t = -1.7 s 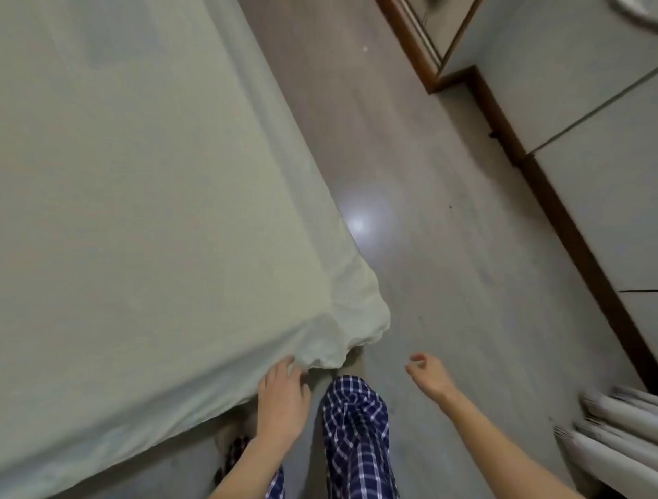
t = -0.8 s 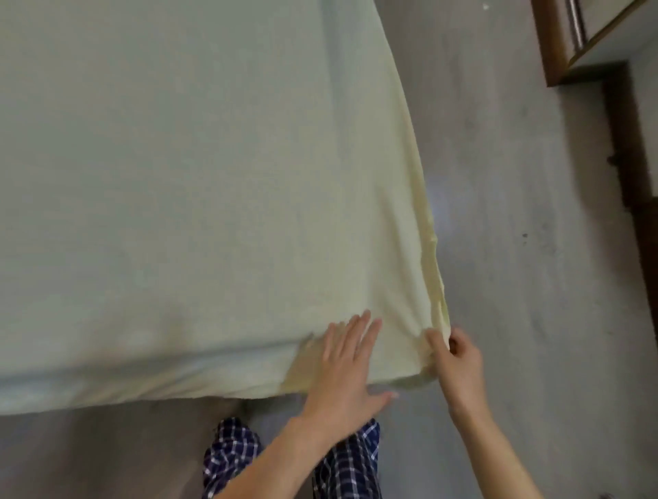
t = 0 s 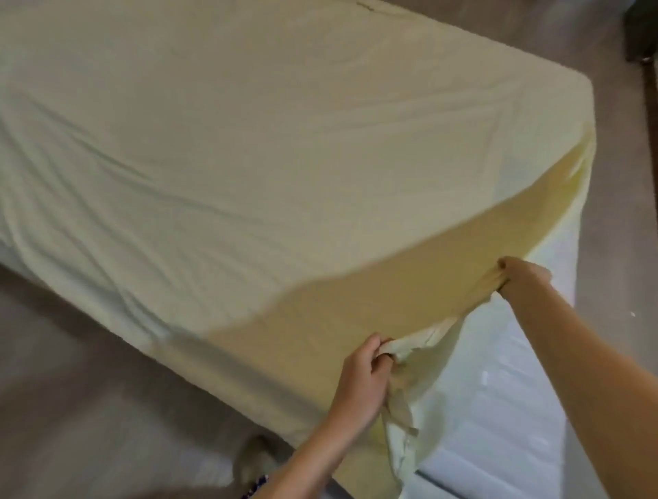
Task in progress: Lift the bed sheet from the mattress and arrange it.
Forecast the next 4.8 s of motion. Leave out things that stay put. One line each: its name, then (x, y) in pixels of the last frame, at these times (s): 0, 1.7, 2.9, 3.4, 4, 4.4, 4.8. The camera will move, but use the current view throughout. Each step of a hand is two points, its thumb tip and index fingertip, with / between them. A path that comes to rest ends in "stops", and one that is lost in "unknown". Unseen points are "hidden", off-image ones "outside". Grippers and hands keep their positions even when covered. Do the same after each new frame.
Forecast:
pale yellow bed sheet: (298, 196) (84, 75) (72, 148) outside outside (49, 38) (6, 25)
left hand: (388, 353)/(404, 356) outside outside outside outside outside outside
right hand: (497, 264)/(504, 267) outside outside outside outside outside unknown

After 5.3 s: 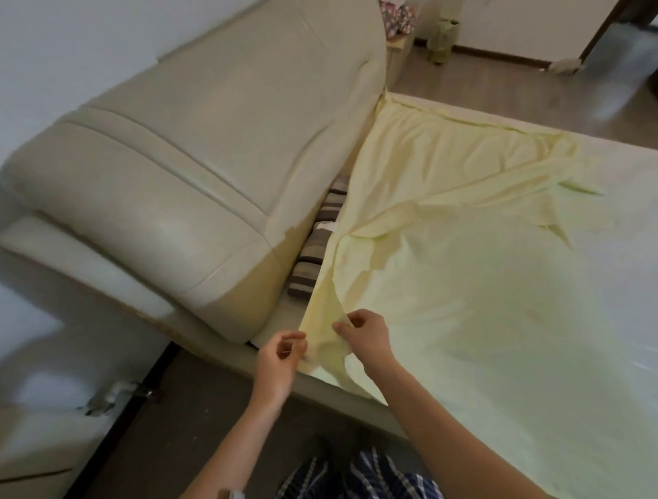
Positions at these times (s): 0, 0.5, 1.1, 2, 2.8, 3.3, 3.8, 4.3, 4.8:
pale yellow bed sheet: (473, 262) (469, 265) (478, 264) (502, 262) outside (655, 276) outside outside outside
left hand: (305, 340)/(305, 335) (323, 324)/(330, 338) (336, 274)/(340, 279) (376, 337)/(378, 348) (637, 411)/(615, 407) (601, 434)/(571, 428) (640, 369)/(628, 382) outside outside
right hand: (336, 321)/(339, 320) (328, 334)/(324, 333) (418, 342)/(393, 356) (549, 387)/(540, 382) (646, 433)/(614, 424) outside outside outside outside

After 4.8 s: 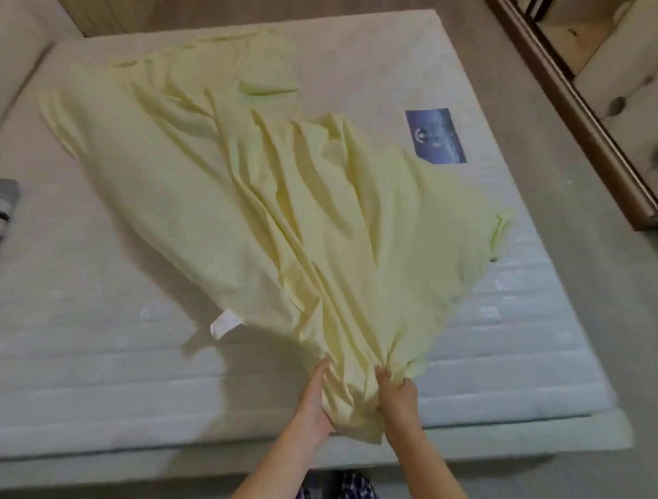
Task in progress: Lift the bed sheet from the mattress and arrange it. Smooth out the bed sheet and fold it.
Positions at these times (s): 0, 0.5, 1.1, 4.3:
pale yellow bed sheet: (288, 206) (318, 226) (288, 243) (308, 9)
left hand: (338, 357)/(347, 369) (310, 274)/(312, 280) (249, 344)/(252, 346) outside
right hand: (375, 369)/(380, 376) (388, 438)/(383, 418) (439, 442)/(426, 426) outside

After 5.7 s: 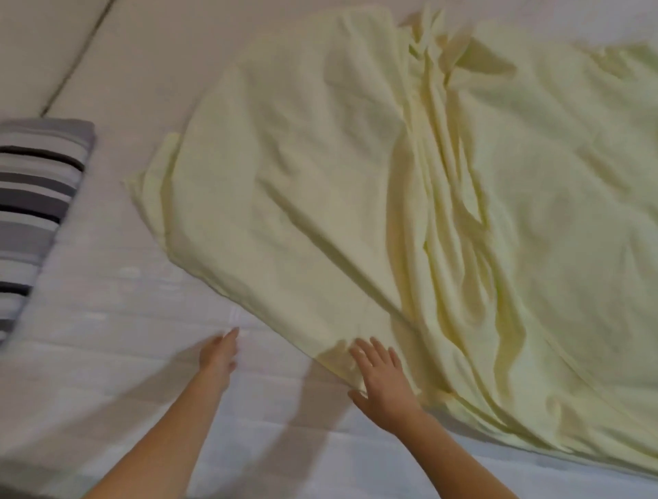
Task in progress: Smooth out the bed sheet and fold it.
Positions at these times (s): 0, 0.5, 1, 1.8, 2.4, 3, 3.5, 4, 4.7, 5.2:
pale yellow bed sheet: (432, 237) (325, 231) (279, 264) (194, 247) (242, 293) (378, 256) (389, 243) (404, 257) (260, 286) (196, 303)
left hand: (239, 330)/(236, 337) (133, 301)/(136, 307) (93, 387)/(96, 382) outside outside (281, 323)/(283, 310) (311, 289)/(305, 273) (330, 218)/(330, 211) (141, 461)/(128, 458) outside/(31, 323)
right hand: (349, 380)/(352, 336) (296, 381)/(292, 369) (141, 484)/(191, 393) (4, 426)/outside (104, 479)/(131, 441) (462, 306)/(504, 287) (405, 338)/(413, 341) (409, 475)/(390, 441) (219, 292)/(236, 302) outside

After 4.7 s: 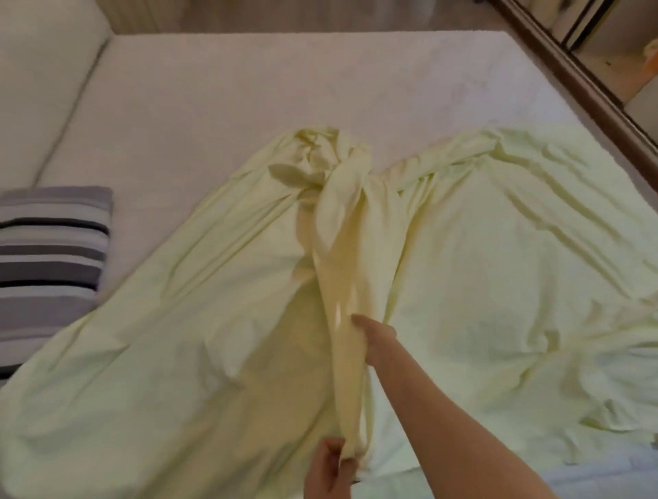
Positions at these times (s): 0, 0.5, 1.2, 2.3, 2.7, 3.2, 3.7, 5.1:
pale yellow bed sheet: (370, 309) (327, 330) (326, 329) (205, 325) (161, 342) (200, 329) (120, 386) (189, 402)
left hand: (347, 456)/(355, 447) (170, 395)/(180, 378) (160, 330)/(169, 333) outside outside outside outside outside
right hand: (346, 317)/(350, 325) (211, 464)/(208, 463) (269, 469)/(276, 466) (42, 409)/(107, 368) (84, 393)/(78, 397) (148, 354)/(138, 367) outside outside

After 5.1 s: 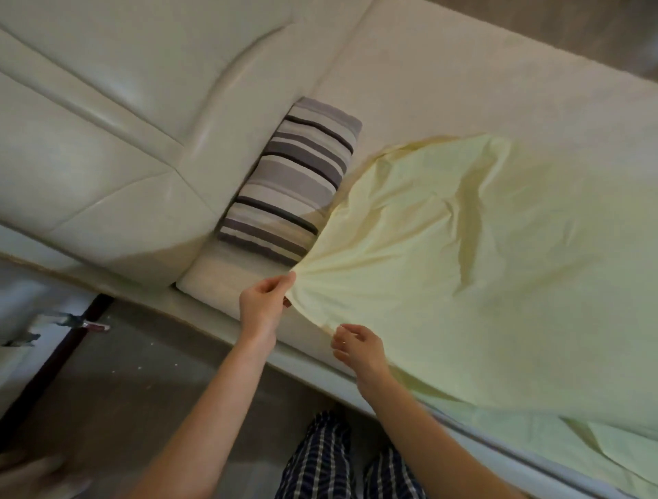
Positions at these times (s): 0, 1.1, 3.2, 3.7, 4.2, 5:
pale yellow bed sheet: (514, 293) (547, 298) (545, 265) (512, 280) (472, 279) (576, 352)
left hand: (289, 276)/(290, 278) (311, 230)/(307, 233) (285, 226)/(283, 227) (252, 288)/(253, 286) (238, 329)/(224, 318) (512, 456)/(515, 458)
right hand: (339, 330)/(337, 330) (404, 347)/(397, 342) (448, 345)/(449, 343) (417, 368)/(418, 367) (363, 402)/(367, 409) (631, 498)/outside

